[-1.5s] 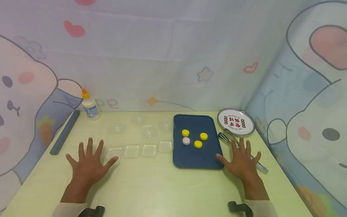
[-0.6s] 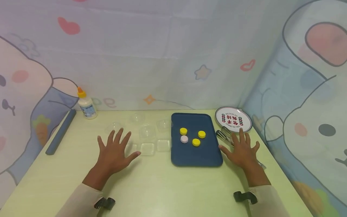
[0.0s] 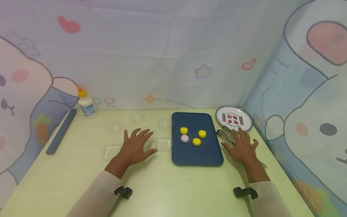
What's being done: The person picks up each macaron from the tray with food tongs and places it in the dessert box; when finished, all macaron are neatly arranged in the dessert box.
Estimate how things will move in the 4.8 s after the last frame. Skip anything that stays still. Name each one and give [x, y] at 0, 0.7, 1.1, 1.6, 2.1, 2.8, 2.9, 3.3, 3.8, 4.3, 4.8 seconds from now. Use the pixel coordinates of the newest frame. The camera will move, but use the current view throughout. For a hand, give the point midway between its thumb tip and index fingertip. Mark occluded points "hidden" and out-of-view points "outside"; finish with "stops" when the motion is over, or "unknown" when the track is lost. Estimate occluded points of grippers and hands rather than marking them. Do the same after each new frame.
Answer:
metal food tongs: [235, 142] [234, 142] [235, 142] [234, 139] [227, 139] [221, 142] [221, 142] [220, 142] [216, 141] [206, 140] [193, 140]
yellow macaron: [202, 133] [202, 133] [202, 133] [202, 133] [202, 133] [203, 134] [202, 134] [203, 134] [199, 133] [189, 131] [176, 134]
left hand: [155, 139] [161, 139] stops
right hand: [223, 134] [229, 140] [229, 140] [229, 135] [221, 136] [215, 138] [215, 138] [214, 139] [211, 138] [201, 137] [189, 138]

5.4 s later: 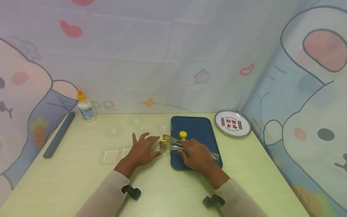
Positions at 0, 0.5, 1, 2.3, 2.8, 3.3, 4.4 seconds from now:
metal food tongs: [182, 146] [181, 146] [181, 145] [196, 139] [197, 140] [197, 140] [194, 138]
right hand: [178, 144] [176, 144] [177, 143] [192, 136] [193, 136] [193, 137] [190, 135]

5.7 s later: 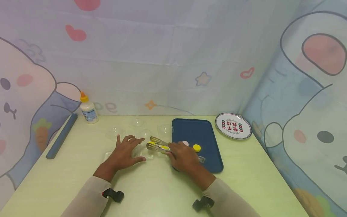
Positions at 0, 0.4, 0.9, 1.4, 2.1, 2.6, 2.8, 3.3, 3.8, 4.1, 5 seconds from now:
metal food tongs: [169, 148] [166, 150] [163, 150] [162, 151] [169, 147] [183, 147] [190, 148] [207, 150] [214, 150] stops
yellow macaron: [152, 144] [149, 147] [147, 148] [146, 151] stops
right hand: [166, 146] [163, 148] [161, 148] [161, 148] [166, 145] [179, 145] [185, 145] [202, 146] [208, 147] stops

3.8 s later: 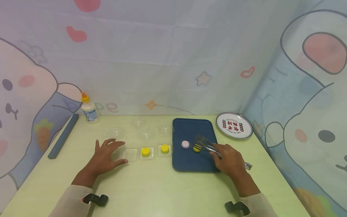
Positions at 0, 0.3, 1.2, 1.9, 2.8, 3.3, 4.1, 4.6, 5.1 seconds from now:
metal food tongs: [215, 150] [216, 151] [215, 151] [207, 145] [179, 143] [166, 144] [148, 148] [144, 149] [143, 149]
yellow macaron: [197, 148] [197, 148] [199, 144] [190, 136] [163, 139] [150, 141] [132, 146] [130, 148] [129, 150]
right hand: [209, 146] [210, 147] [208, 148] [200, 141] [175, 141] [164, 142] [147, 145] [144, 147] [145, 149]

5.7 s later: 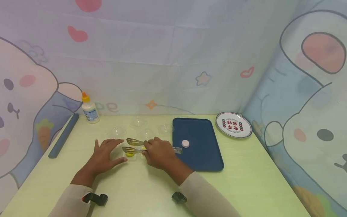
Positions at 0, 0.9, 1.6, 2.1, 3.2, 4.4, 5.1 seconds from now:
metal food tongs: [145, 147] [167, 144] [184, 144] [195, 146] [204, 149] stops
left hand: [127, 147] [115, 149] [114, 147] stops
right hand: [146, 146] [164, 141] [179, 142] [191, 143] [198, 146] stops

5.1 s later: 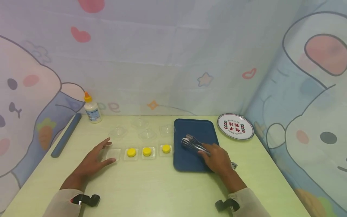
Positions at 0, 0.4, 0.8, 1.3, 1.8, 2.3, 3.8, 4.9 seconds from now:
metal food tongs: [203, 149] [199, 146] [190, 145] [173, 144] [156, 145] [138, 147] [126, 149] [125, 150]
pink macaron: [186, 141] [181, 139] [173, 137] [156, 138] [139, 140] [122, 145] [112, 150] [113, 152]
right hand: [197, 146] [194, 144] [185, 142] [170, 142] [154, 143] [139, 146] [129, 149] [129, 151]

